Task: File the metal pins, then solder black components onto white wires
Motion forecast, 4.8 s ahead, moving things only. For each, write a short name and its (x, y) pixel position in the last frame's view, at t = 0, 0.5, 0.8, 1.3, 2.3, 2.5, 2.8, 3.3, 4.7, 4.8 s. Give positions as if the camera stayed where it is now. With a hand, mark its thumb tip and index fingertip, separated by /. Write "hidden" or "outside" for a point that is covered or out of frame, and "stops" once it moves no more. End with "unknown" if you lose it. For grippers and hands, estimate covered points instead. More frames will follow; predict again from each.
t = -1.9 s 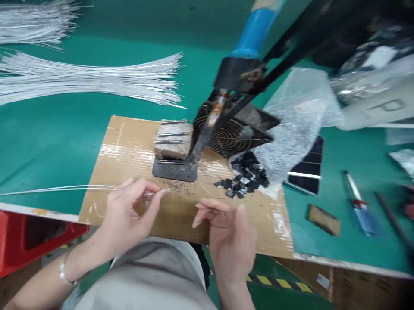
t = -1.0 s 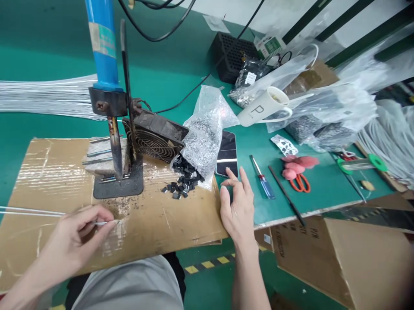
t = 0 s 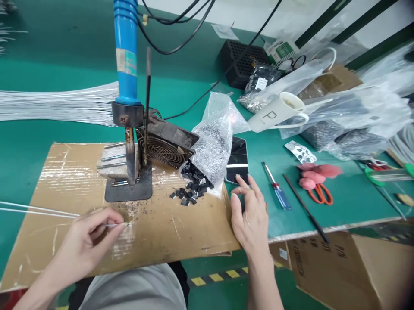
pair of white wires: (50, 212) (57, 213) (57, 212) (52, 213) (33, 214) (33, 215) (31, 219) (10, 223) (14, 218) (14, 217)
thin solder wire: hidden hidden hidden hidden (245, 220) (246, 221) (254, 241) (202, 221) (158, 225) (159, 225)
left hand: (121, 223)/(120, 230) (124, 220)/(119, 225) (127, 218)/(121, 222) (124, 218)/(122, 221) (124, 211)/(124, 219) (122, 213)/(123, 218) (121, 214)/(122, 218) (116, 215)/(119, 222) (123, 216)/(123, 224) (123, 215)/(123, 224)
right hand: (232, 195)/(231, 196) (231, 196)/(231, 195) (231, 196)/(231, 195) (230, 195)/(231, 196) (228, 195)/(230, 197) (227, 194)/(230, 196) (246, 209)/(226, 197) (174, 195)/(173, 195) (133, 211)/(129, 213) (133, 211)/(130, 213)

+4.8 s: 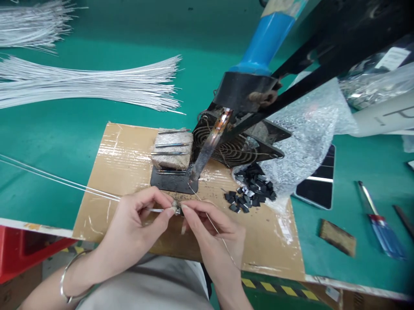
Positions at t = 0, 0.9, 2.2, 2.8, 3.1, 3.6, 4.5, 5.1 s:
pair of white wires: (84, 188) (85, 187) (82, 186) (87, 183) (89, 180) (91, 175) (91, 173) (89, 173)
small black component: (179, 208) (180, 208) (184, 200) (186, 196) (188, 191) (190, 186) stops
thin solder wire: (217, 231) (217, 230) (223, 236) (216, 235) (217, 232) (221, 225) (226, 227) (227, 227)
left hand: (172, 207)/(172, 216) (173, 206)/(173, 216) (176, 198)/(174, 205) (177, 194)/(176, 200) (179, 189)/(179, 194) (182, 183)/(182, 189) stops
right hand: (184, 206)/(181, 207) (185, 205)/(181, 207) (208, 218)/(203, 214) (199, 216)/(203, 222) (199, 209)/(205, 217) (202, 201)/(208, 209) (206, 198)/(210, 208) (204, 201)/(212, 209)

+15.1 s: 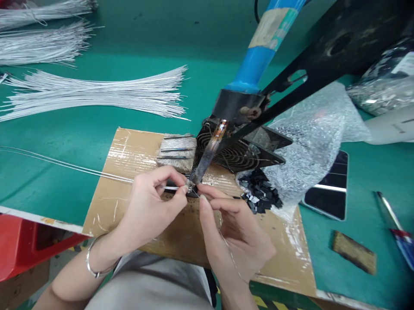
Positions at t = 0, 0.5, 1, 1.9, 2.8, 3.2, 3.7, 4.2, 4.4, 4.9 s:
pair of white wires: (93, 172) (94, 172) (93, 172) (92, 171) (92, 171) (93, 172) (116, 183) (126, 191) (126, 190) (96, 185)
small black component: (195, 189) (195, 189) (195, 190) (194, 190) (194, 190) (194, 191) (183, 207) (181, 215) (182, 215) (187, 213)
left hand: (184, 188)/(186, 193) (185, 188)/(186, 194) (184, 188)/(186, 194) (184, 188)/(186, 193) (183, 190)/(185, 195) (183, 189)/(185, 195) (176, 204)/(172, 208) (170, 215)/(170, 213) (172, 215)/(172, 214) (175, 209)/(175, 216)
right hand: (201, 203)/(204, 207) (200, 203)/(203, 207) (199, 204)/(202, 207) (199, 203)/(201, 205) (197, 203)/(199, 203) (199, 204)/(202, 205) outside/(382, 246) (344, 210)/(324, 201) (366, 214)/(336, 202) (288, 245)/(251, 238)

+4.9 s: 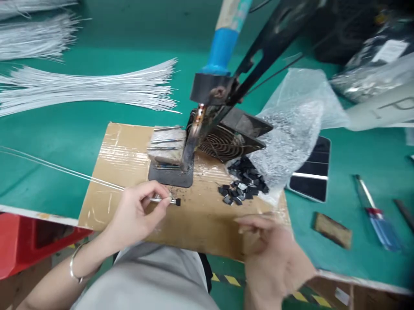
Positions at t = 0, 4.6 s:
small black component: (178, 201) (168, 211)
left hand: (166, 198)/(166, 205) (80, 152)/(86, 153)
right hand: (269, 223)/(238, 221) (274, 236)/(250, 237)

